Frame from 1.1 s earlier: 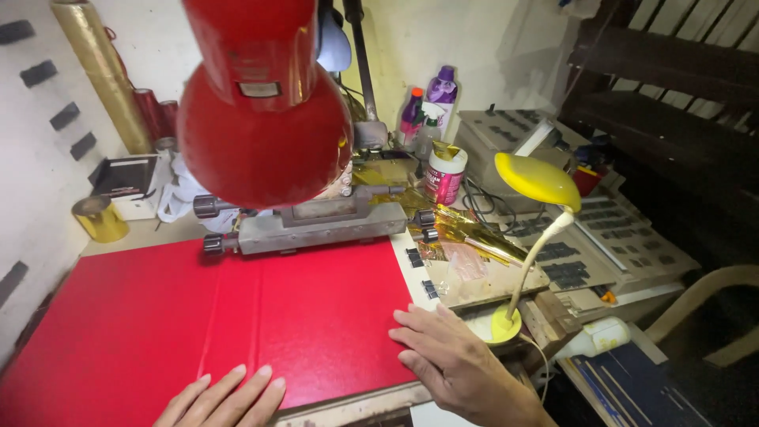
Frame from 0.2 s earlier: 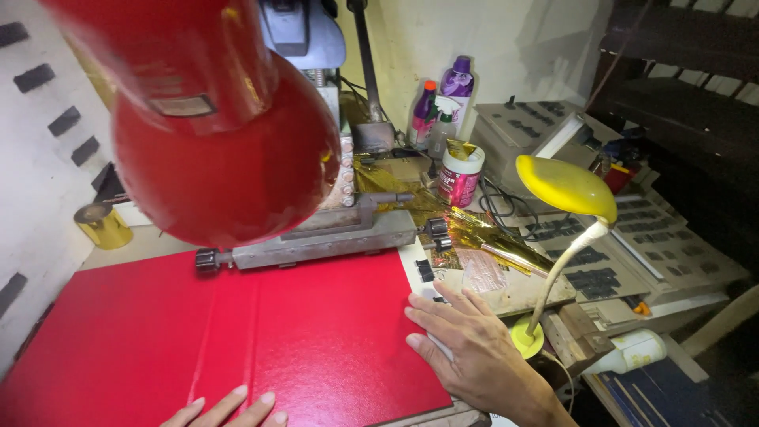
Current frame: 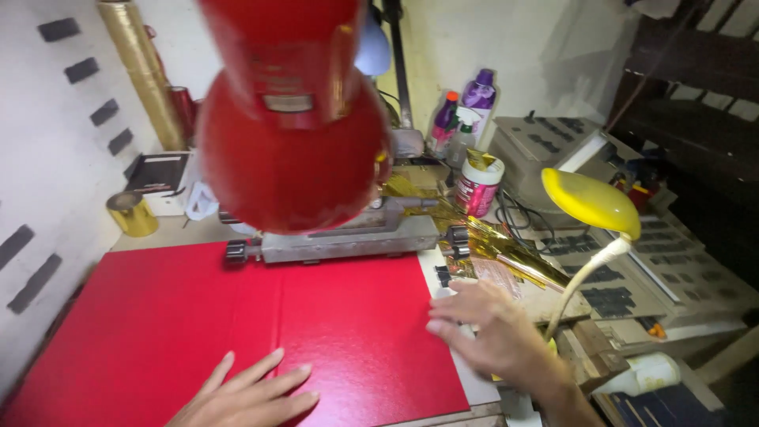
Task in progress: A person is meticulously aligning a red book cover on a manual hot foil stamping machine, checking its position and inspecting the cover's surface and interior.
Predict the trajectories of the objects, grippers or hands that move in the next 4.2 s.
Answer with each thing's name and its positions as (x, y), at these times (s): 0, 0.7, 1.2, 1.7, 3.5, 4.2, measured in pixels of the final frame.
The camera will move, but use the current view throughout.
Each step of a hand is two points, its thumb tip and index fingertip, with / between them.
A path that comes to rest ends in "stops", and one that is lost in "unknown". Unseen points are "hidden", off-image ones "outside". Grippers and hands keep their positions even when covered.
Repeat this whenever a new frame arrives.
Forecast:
red book cover: (259, 338) (232, 341) (225, 345) (229, 350) outside outside
dark metal stamping press lever: (398, 59) (416, 63) (436, 67) (440, 81) (379, 70) hidden
left hand: outside/(318, 395) (360, 389)/(350, 328) (358, 391)/(349, 330) (359, 395)/(349, 333) outside outside
right hand: (437, 316)/(428, 303) (389, 23)/(382, 14) outside outside outside (463, 257)/(460, 242)

